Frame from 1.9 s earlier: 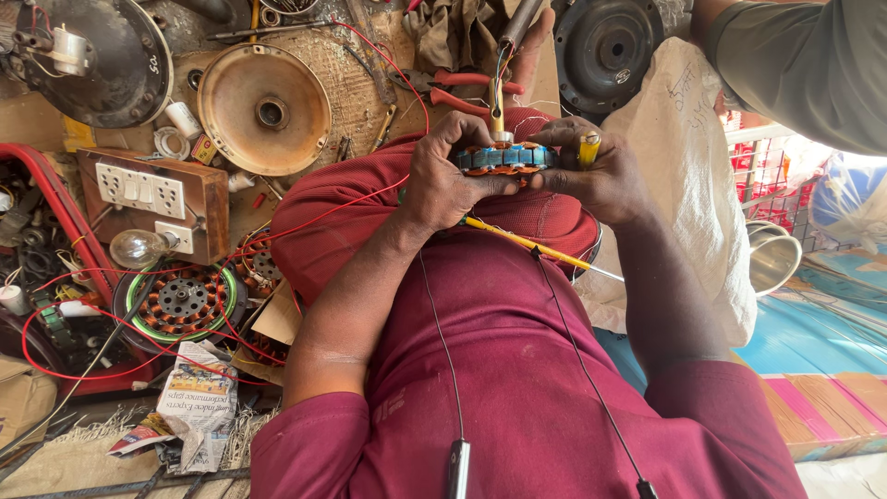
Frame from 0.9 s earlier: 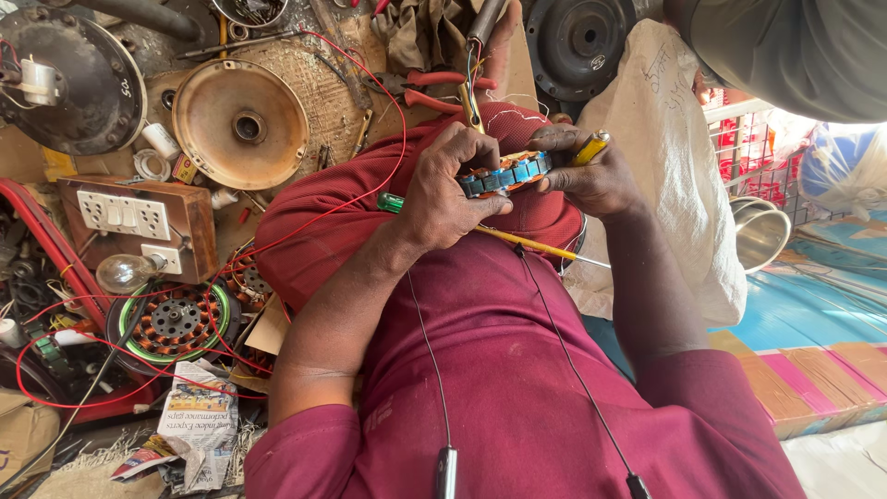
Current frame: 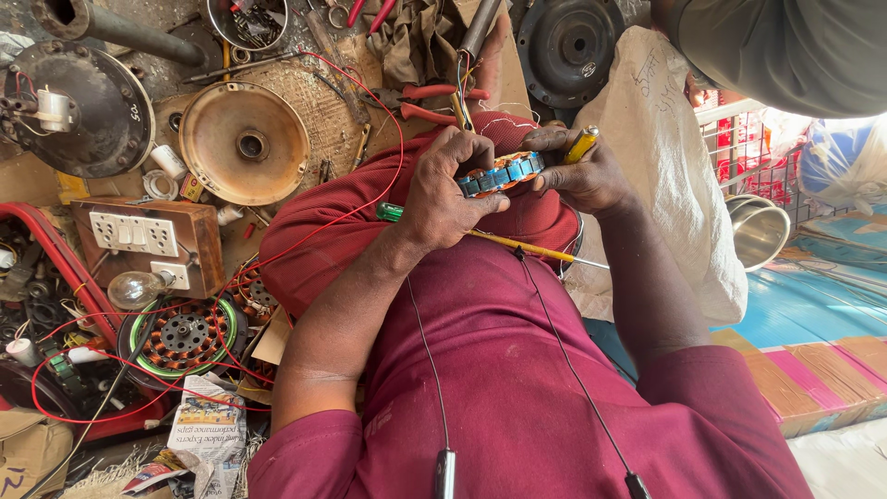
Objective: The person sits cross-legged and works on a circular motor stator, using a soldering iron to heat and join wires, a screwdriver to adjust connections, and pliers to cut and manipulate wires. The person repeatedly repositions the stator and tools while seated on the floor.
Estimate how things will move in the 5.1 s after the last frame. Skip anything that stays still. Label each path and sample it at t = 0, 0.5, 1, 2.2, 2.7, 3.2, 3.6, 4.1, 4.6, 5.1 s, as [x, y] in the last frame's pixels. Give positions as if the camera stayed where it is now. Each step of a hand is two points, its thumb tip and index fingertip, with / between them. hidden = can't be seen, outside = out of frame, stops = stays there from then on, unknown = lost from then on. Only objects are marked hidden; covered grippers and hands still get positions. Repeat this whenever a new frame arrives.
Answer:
blue motor stator with copper windings and shaft: [499, 175] [498, 174] [491, 148] [470, 177] [475, 177] [481, 176] [481, 181] [483, 179] [471, 173] [456, 159]
yellow-handled screwdriver: [579, 147] [579, 146] [572, 123] [551, 216] [537, 212] [531, 210] [522, 210] [521, 205] [521, 216] [581, 174]
left hand: [504, 204]/[488, 162] [506, 203]/[489, 164] [500, 165]/[474, 131] [498, 201]/[465, 164] [501, 200]/[470, 168] [495, 195]/[474, 169] [499, 201]/[476, 172] [500, 199]/[476, 166] [479, 188]/[460, 158] [457, 157]/[428, 125]
right hand: [539, 182]/[532, 146] [539, 184]/[531, 147] [543, 148]/[544, 124] [557, 238]/[560, 211] [546, 229]/[540, 210] [540, 228]/[534, 208] [532, 232]/[527, 214] [531, 223]/[526, 207] [542, 229]/[526, 215] [572, 202]/[583, 130]

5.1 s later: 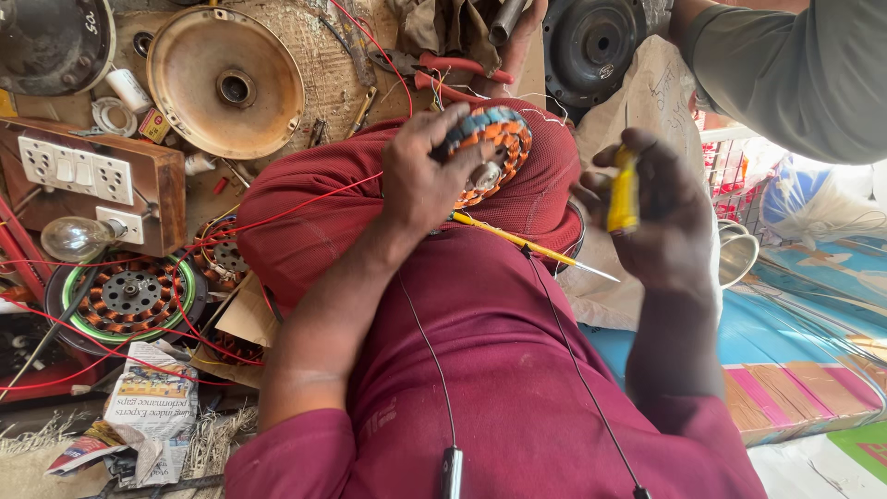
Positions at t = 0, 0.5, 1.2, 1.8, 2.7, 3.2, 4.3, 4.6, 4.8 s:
blue motor stator with copper windings and shaft: [486, 150] [468, 139] [474, 139] [469, 132] [470, 132] [499, 185] [504, 191] [500, 192] [494, 188]
yellow-handled screwdriver: [624, 191] [562, 30] [523, 31] [524, 30] [555, 40] [618, 172] [599, 161] [590, 184] [584, 206]
left hand: [488, 148]/[462, 106] [482, 102]/[468, 76] [482, 114]/[465, 75] [476, 101]/[460, 64] [483, 110]/[459, 66] [504, 195]/[494, 163] [514, 215]/[502, 174] stops
right hand: [610, 219]/[634, 145] [530, 56]/[540, 25] [500, 60]/[501, 47] [501, 49]/[500, 35] [508, 60]/[517, 51] [576, 187]/[591, 169] [541, 193]/[556, 171] [542, 200]/[548, 180] [546, 208]/[549, 193]

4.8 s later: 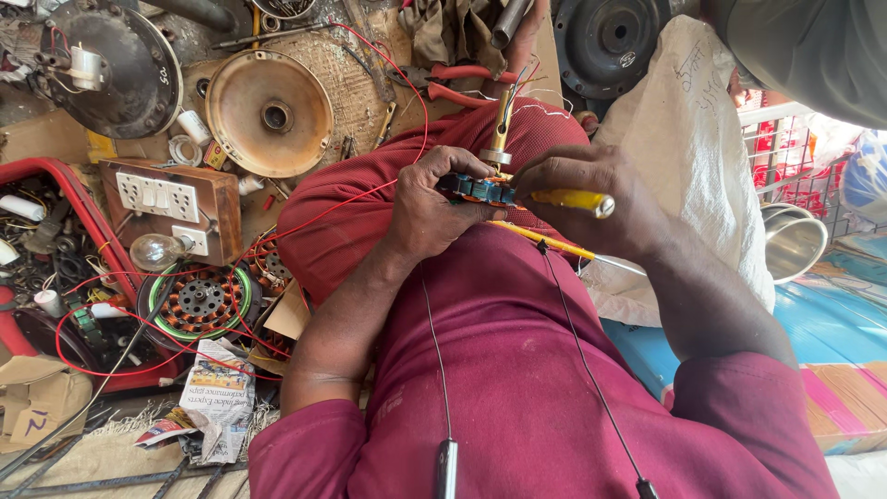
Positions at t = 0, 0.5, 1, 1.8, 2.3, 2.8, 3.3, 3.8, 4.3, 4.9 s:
blue motor stator with copper windings and shaft: [482, 190] [488, 192] [496, 185] [490, 182] [494, 186] [493, 185] [492, 181] [493, 181] [508, 167] [519, 190]
yellow-handled screwdriver: [561, 200] [576, 176] [585, 143] [603, 157] [598, 153] [591, 158] [586, 157] [586, 152] [633, 113] [644, 120]
left hand: [503, 212]/[484, 174] [507, 212]/[486, 176] [510, 207]/[486, 170] [499, 206]/[479, 169] [497, 208]/[477, 170] [499, 208]/[479, 170] [500, 203]/[480, 167] [499, 203]/[480, 167] [523, 187]/[504, 148] [531, 220]/[517, 178]
right hand: [525, 205]/[523, 189] [527, 194]/[533, 178] [533, 182]/[540, 160] [541, 184]/[553, 167] [537, 177]/[554, 160] [529, 182]/[542, 170] [523, 183]/[539, 160] [528, 180]/[539, 160] [587, 122]/[602, 105] [603, 139]/[607, 123]

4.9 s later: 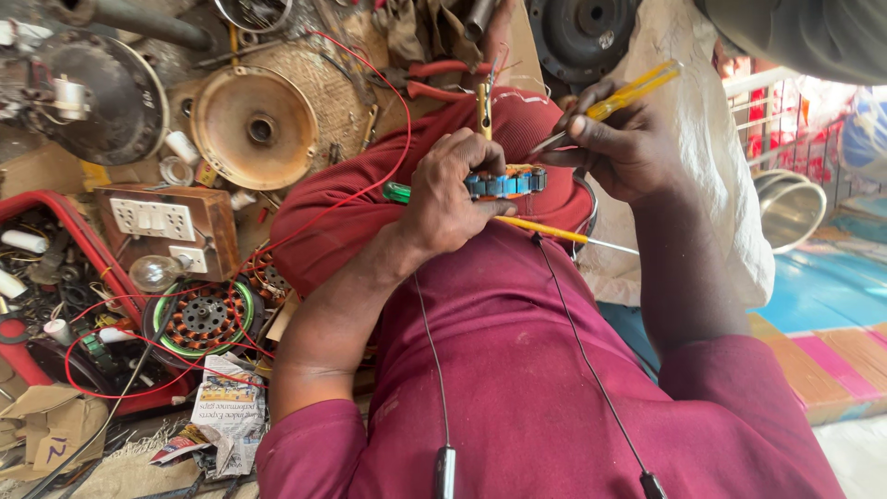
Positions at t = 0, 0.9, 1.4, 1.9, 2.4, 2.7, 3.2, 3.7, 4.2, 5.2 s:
blue motor stator with copper windings and shaft: [499, 182] [504, 211] [498, 200] [464, 187] [444, 158] [443, 135] [483, 143] [512, 142] [513, 145] [519, 152]
yellow-handled screwdriver: [614, 101] [539, 130] [541, 127] [401, 21] stops
red-handled combination pliers: [421, 79] [421, 79] [421, 79] [421, 79] [412, 70] [468, 22] [667, 171] [611, 224] stops
left hand: [514, 211]/[495, 170] [516, 231]/[490, 206] [508, 219]/[487, 195] [465, 203]/[451, 185] [446, 168]/[428, 152] [452, 157]/[420, 134] [498, 162]/[469, 139] [528, 168]/[499, 146] [525, 165]/[504, 147] [526, 175]/[506, 159]
right hand: [579, 124]/[581, 108] [520, 188]/[519, 170] [526, 178]/[525, 162] [423, 52]/[449, 12] [403, 77]/[428, 68] [520, 37]/[526, 26] [648, 263]/[645, 252] [625, 289]/[611, 271] [623, 291]/[607, 280] [625, 290]/[648, 307]

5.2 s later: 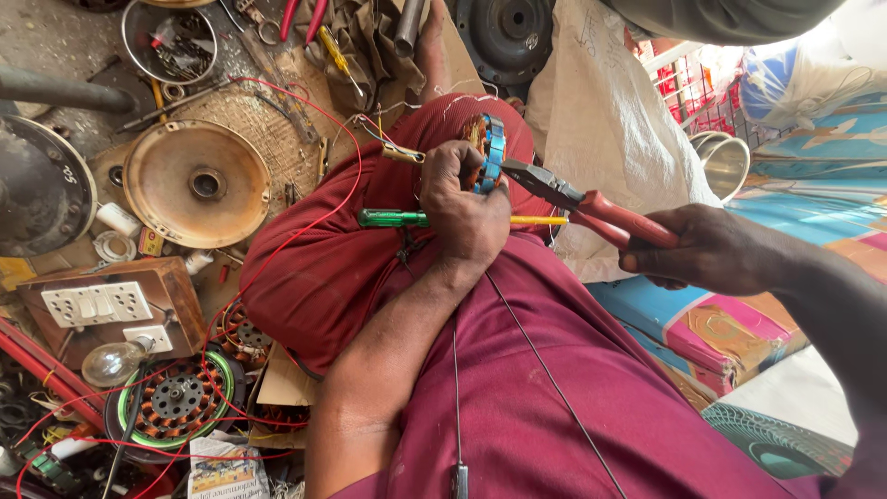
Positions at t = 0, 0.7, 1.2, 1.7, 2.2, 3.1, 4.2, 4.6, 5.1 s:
blue motor stator with copper windings and shaft: [485, 154] [436, 147] [428, 161] [412, 159] [422, 159] [429, 166] [453, 166] [474, 160] [494, 157]
red-handled combination pliers: [586, 208] [618, 132] outside outside [435, 90] [431, 92] [417, 91] stops
left hand: [495, 176]/[476, 163] [447, 158]/[413, 152] [444, 172]/[409, 170] [431, 162]/[392, 159] [437, 169]/[401, 166] [444, 177]/[406, 162] [476, 178]/[470, 151] [495, 179]/[490, 147] [499, 175]/[493, 145]
right hand: [616, 260]/[639, 272] [661, 196]/[661, 191] [450, 30]/[459, 20] [432, 18]/[456, 22] [491, 99]/[474, 87] [459, 82]/[452, 77] [508, 190]/[506, 163] [519, 171]/[518, 159] [522, 162]/[523, 150]

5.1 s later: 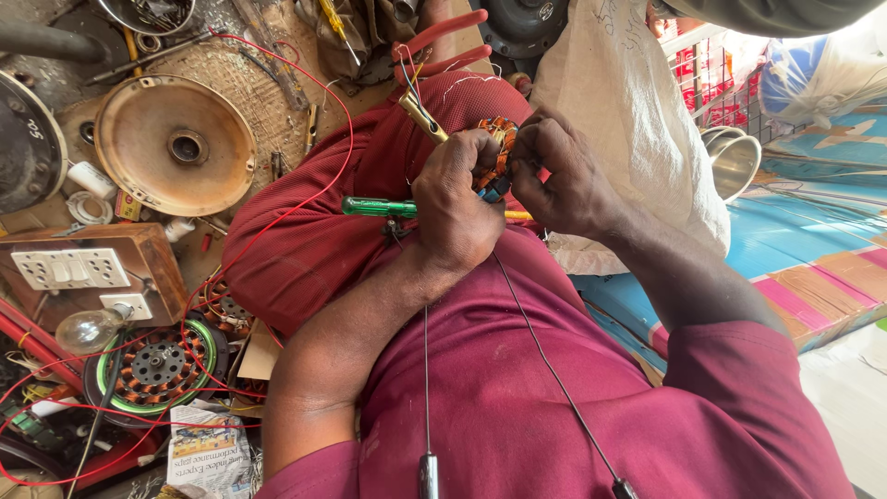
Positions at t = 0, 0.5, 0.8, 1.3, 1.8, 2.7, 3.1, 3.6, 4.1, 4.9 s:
blue motor stator with copper windings and shaft: [492, 157] [480, 157] [478, 162] [494, 173] [457, 186] [469, 174] [460, 165] [446, 170] stops
yellow-handled screwdriver: [337, 25] [337, 25] [337, 25] [337, 25] [337, 25] [656, 58] [583, 124] [548, 137] [541, 138] [540, 125]
left hand: [496, 175]/[491, 146] [484, 180]/[465, 144] [470, 177]/[464, 147] [492, 201]/[480, 167] [461, 211]/[444, 189] [469, 183]/[454, 168] [469, 189]/[449, 157] stops
right hand: [521, 163]/[524, 151] [547, 128]/[544, 123] [543, 126]/[533, 120] [557, 109]/[546, 101] [354, 44]/[358, 32] [614, 70]/[605, 57] [525, 155]/[539, 131] [492, 166]/[509, 145] [486, 165]/[502, 149] [496, 160]/[506, 137]

